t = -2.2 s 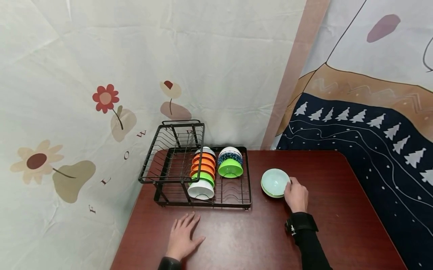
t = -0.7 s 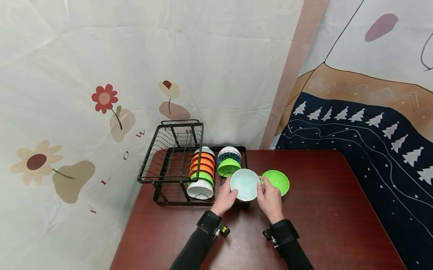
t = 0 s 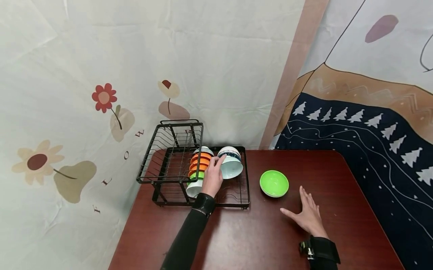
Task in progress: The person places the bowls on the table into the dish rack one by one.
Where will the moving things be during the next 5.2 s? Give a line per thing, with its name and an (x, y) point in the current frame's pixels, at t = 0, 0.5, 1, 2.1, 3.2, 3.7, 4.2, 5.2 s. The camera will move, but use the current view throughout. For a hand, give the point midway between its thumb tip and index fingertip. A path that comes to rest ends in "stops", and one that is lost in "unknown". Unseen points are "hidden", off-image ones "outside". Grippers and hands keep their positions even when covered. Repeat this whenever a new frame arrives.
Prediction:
left hand: (224, 162) (230, 168) (231, 170) (229, 172) (218, 185) (202, 210) (202, 225) (203, 225)
right hand: (294, 198) (294, 206) (294, 207) (292, 212) (291, 212) (292, 212) (292, 211) (293, 188)

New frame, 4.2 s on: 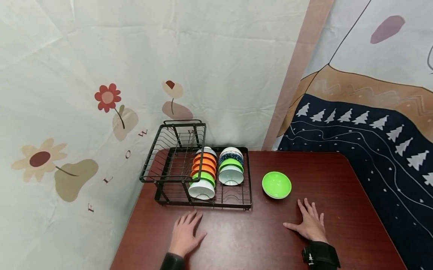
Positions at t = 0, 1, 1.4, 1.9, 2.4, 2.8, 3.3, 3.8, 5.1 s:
green bowl: (277, 184) (279, 185) (280, 187) (280, 183) (264, 183) (248, 188) (245, 188) (237, 181) (236, 180)
right hand: (295, 213) (296, 189) (298, 188) (297, 186) (280, 183) (262, 185) (258, 185) (286, 188) (293, 211)

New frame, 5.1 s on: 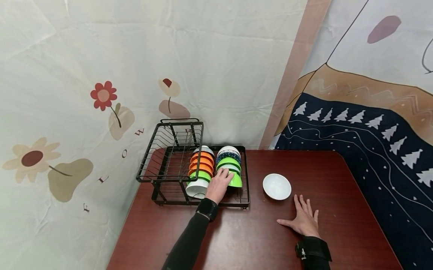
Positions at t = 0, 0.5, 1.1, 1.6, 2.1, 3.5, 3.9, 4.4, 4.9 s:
white bowl: (277, 187) (277, 187) (277, 187) (277, 187) (277, 187) (277, 187) (277, 187) (277, 188) (283, 179)
left hand: (230, 178) (226, 178) (225, 179) (225, 179) (223, 184) (199, 226) stops

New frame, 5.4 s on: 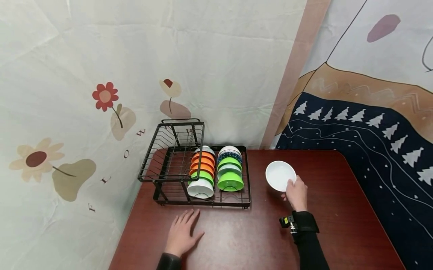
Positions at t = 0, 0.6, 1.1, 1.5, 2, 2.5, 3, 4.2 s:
white bowl: (280, 176) (259, 177) (245, 183) (241, 185) (237, 181) (234, 185) (233, 185) (233, 189)
left hand: (202, 223) (228, 193) (234, 180) (231, 185) (225, 178) (225, 182) (225, 186) (225, 187)
right hand: (293, 180) (273, 178) (258, 180) (254, 181) (260, 177) (277, 198) (280, 208) (280, 208)

